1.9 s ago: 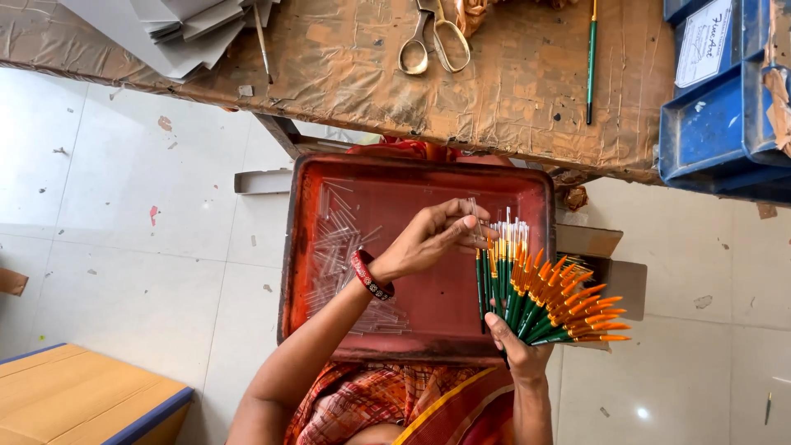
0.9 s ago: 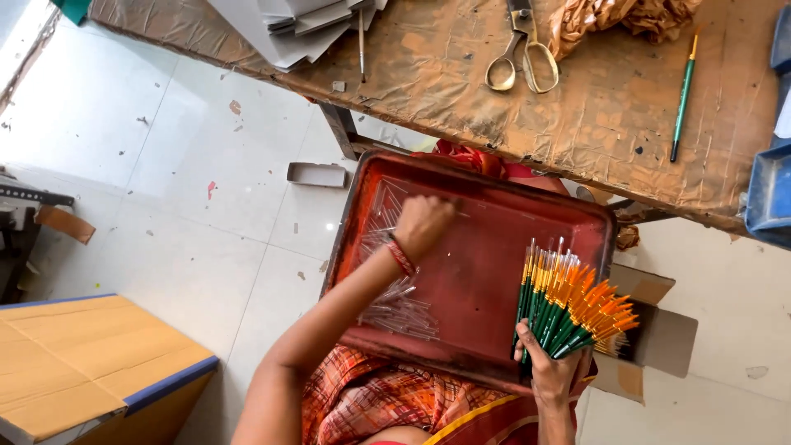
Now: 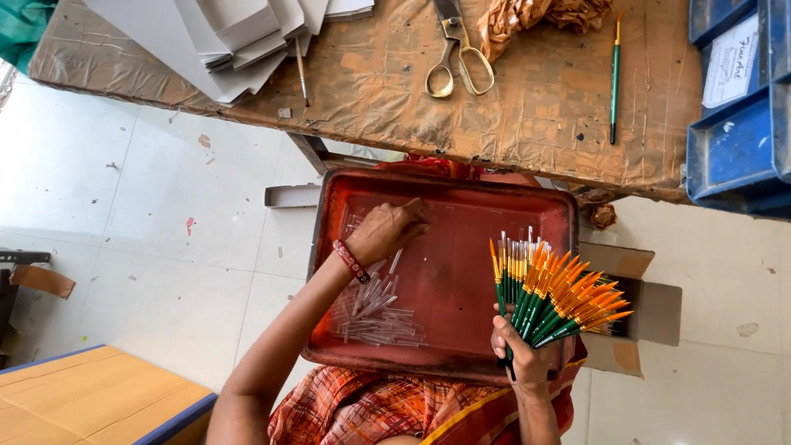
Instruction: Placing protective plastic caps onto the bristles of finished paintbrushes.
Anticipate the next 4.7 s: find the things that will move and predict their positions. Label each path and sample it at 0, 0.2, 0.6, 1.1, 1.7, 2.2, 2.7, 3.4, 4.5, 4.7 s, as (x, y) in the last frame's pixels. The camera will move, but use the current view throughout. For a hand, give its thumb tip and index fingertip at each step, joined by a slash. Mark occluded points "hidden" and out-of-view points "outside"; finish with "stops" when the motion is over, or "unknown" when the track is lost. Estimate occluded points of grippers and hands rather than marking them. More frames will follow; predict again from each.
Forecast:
bunch of green paintbrushes with orange bristles: (552, 311) (556, 324) (556, 331) (561, 310) (557, 338) (540, 321) (537, 304) (539, 287) (522, 316) (545, 306)
handful of clear plastic caps: hidden (472, 227) (480, 223) (485, 225) (491, 227) (492, 255) hidden hidden (479, 244) (459, 246)
green paintbrush: (501, 297) (496, 304) (499, 313) (490, 286) hidden hidden hidden hidden hidden hidden
green paintbrush: hidden hidden hidden hidden hidden hidden hidden hidden (493, 291) (466, 293)
left hand: (428, 226)/(424, 213) (471, 229)/(478, 229) (483, 229)/(490, 229) (484, 269)/(480, 255) (488, 235)/(503, 234) (503, 266)/(495, 268) (436, 243)/(428, 238) (380, 212)/(368, 215) (487, 255)/(476, 258) (473, 257)/(464, 247)
right hand: (499, 319)/(503, 307) (495, 330)/(502, 315) (496, 333)/(502, 320) (520, 312)/(523, 312) (504, 330)/(514, 325) (498, 323)/(514, 316) (495, 319)/(493, 315) (502, 301)/(501, 292) (491, 317)/(500, 327) (507, 310)/(514, 305)

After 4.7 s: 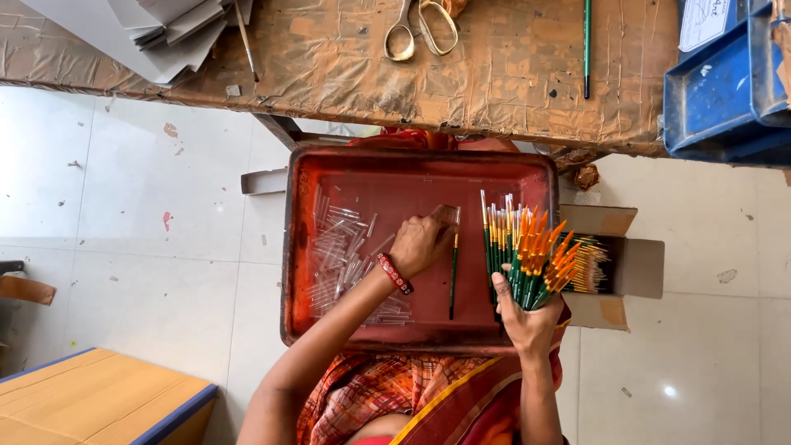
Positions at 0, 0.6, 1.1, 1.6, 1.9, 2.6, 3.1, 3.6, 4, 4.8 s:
bunch of green paintbrushes with orange bristles: (535, 269) (555, 280) (560, 280) (557, 280) (562, 284) (546, 296) (536, 291) (548, 273) (547, 297) (537, 263)
handful of clear plastic caps: (445, 216) (477, 217) (481, 223) (480, 223) (475, 214) (476, 204) (475, 231) (469, 213) (464, 198) hidden
green paintbrush: hidden hidden hidden hidden hidden hidden hidden hidden (489, 280) (475, 261)
left hand: (459, 226)/(449, 217) (477, 232)/(494, 227) (478, 237)/(502, 232) (478, 233)/(496, 230) (475, 225)/(488, 223) (470, 209)/(490, 206) (484, 241)/(486, 243) (474, 234)/(473, 225) (461, 203)/(479, 208) (445, 287)/(414, 278)
right hand: (496, 277)/(504, 271) (492, 291)/(503, 281) (489, 293)/(510, 280) (491, 299)/(501, 287) (501, 290)/(513, 278) (490, 306)/(500, 291) (483, 296)/(491, 284) (499, 286)/(505, 279) (489, 308)/(495, 296) (501, 271)/(500, 273)

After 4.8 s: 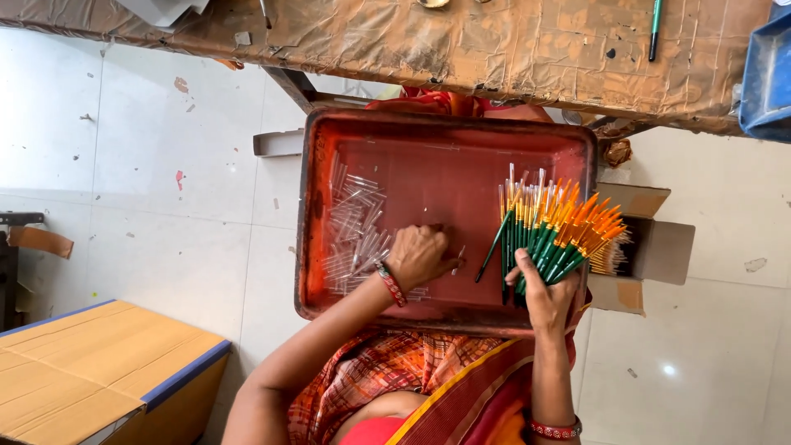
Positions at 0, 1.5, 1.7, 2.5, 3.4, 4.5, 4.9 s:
bunch of green paintbrushes with orange bristles: (564, 245) (610, 334) hidden hidden (572, 282) (573, 267) (571, 276)
handful of clear plastic caps: hidden (481, 199) hidden hidden (484, 174) (496, 190) hidden
left hand: (461, 263)/(429, 253) (474, 210)/(488, 207) (443, 219)/(456, 212) (372, 173)/(369, 181) (479, 176)/(497, 172) (491, 192)/(503, 187) (498, 194)/(507, 195)
right hand: (524, 251)/(522, 253) (536, 353)/(526, 347) (581, 416)/(572, 430) unknown

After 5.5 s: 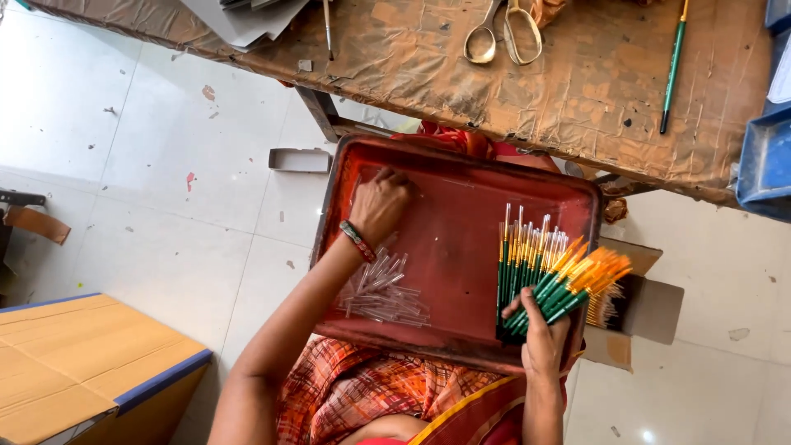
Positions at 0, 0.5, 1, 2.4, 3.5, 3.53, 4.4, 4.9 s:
bunch of green paintbrushes with orange bristles: (569, 289) (533, 278) (555, 302) (568, 317) (568, 291) (570, 291) (563, 320) (527, 293)
handful of clear plastic caps: hidden hidden (487, 216) (507, 211) hidden hidden (497, 215) (502, 219)
left hand: (390, 192)/(397, 192) (384, 192)/(380, 190) (481, 217)/(490, 212) (500, 206)/(514, 209) (384, 179)/(384, 186) (384, 179)/(384, 185) (492, 210)/(509, 210) (495, 241)/(491, 231)
right hand: (530, 291)/(528, 293) (495, 298)/(488, 302) (502, 301)/(504, 295) (511, 311)/(520, 308) (523, 292)/(523, 287) (522, 292)/(523, 286) (505, 319)/(508, 311) (506, 296)/(516, 292)

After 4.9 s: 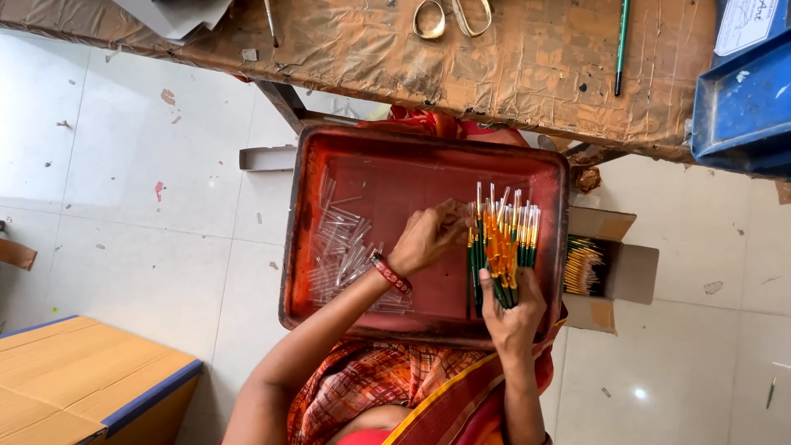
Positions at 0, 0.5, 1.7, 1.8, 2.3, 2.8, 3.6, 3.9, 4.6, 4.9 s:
bunch of green paintbrushes with orange bristles: (503, 269) (547, 287) (536, 263) (532, 267) (530, 284) (536, 259) (529, 281) (533, 257) (535, 260) (521, 253)
handful of clear plastic caps: (468, 197) (474, 200) hidden hidden (470, 214) hidden hidden hidden hidden hidden
left hand: (468, 221)/(463, 212) (469, 198)/(484, 199) (375, 197)/(373, 194) (423, 207)/(418, 195) (468, 220)/(480, 218) (461, 235)/(467, 218) (487, 242)/(476, 245) (348, 198)/(347, 204) (367, 188)/(364, 193) (373, 186)/(371, 188)
right hand: (483, 274)/(493, 270) (494, 292)/(503, 283) (494, 273)/(493, 263) (484, 280)/(484, 271) (476, 291)/(481, 281) (502, 265)/(514, 267) (485, 283)/(497, 280) (520, 264)/(536, 257) (499, 270)/(500, 264) (488, 270)/(479, 263)

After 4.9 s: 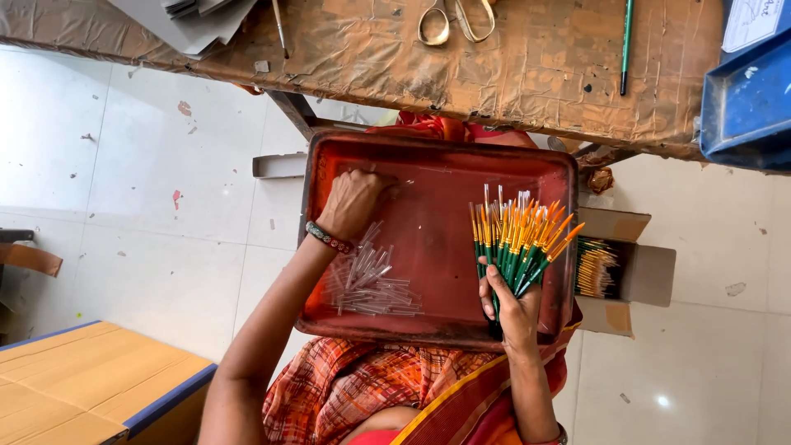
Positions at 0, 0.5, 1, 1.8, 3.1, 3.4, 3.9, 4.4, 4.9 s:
bunch of green paintbrushes with orange bristles: (525, 251) (540, 277) (522, 263) (540, 268) (552, 275) (550, 286) (554, 259) (549, 264) (551, 284)
handful of clear plastic caps: hidden (460, 185) hidden hidden (468, 206) (467, 194) (465, 193) stops
left hand: (379, 186)/(377, 189) (458, 194)/(476, 194) (460, 230)/(462, 209) (395, 203)/(394, 200) (471, 220)/(477, 213) (465, 203)/(483, 203) (392, 196)/(393, 195) (394, 196)/(393, 199) (458, 195)/(469, 199)
right hand: (492, 268)/(484, 261) (486, 288)/(488, 280) (502, 271)/(501, 273) (492, 278)/(488, 271) (506, 282)/(508, 276) (493, 295)/(499, 287) (525, 270)/(535, 262) (510, 275)/(504, 265) (489, 296)/(490, 289)

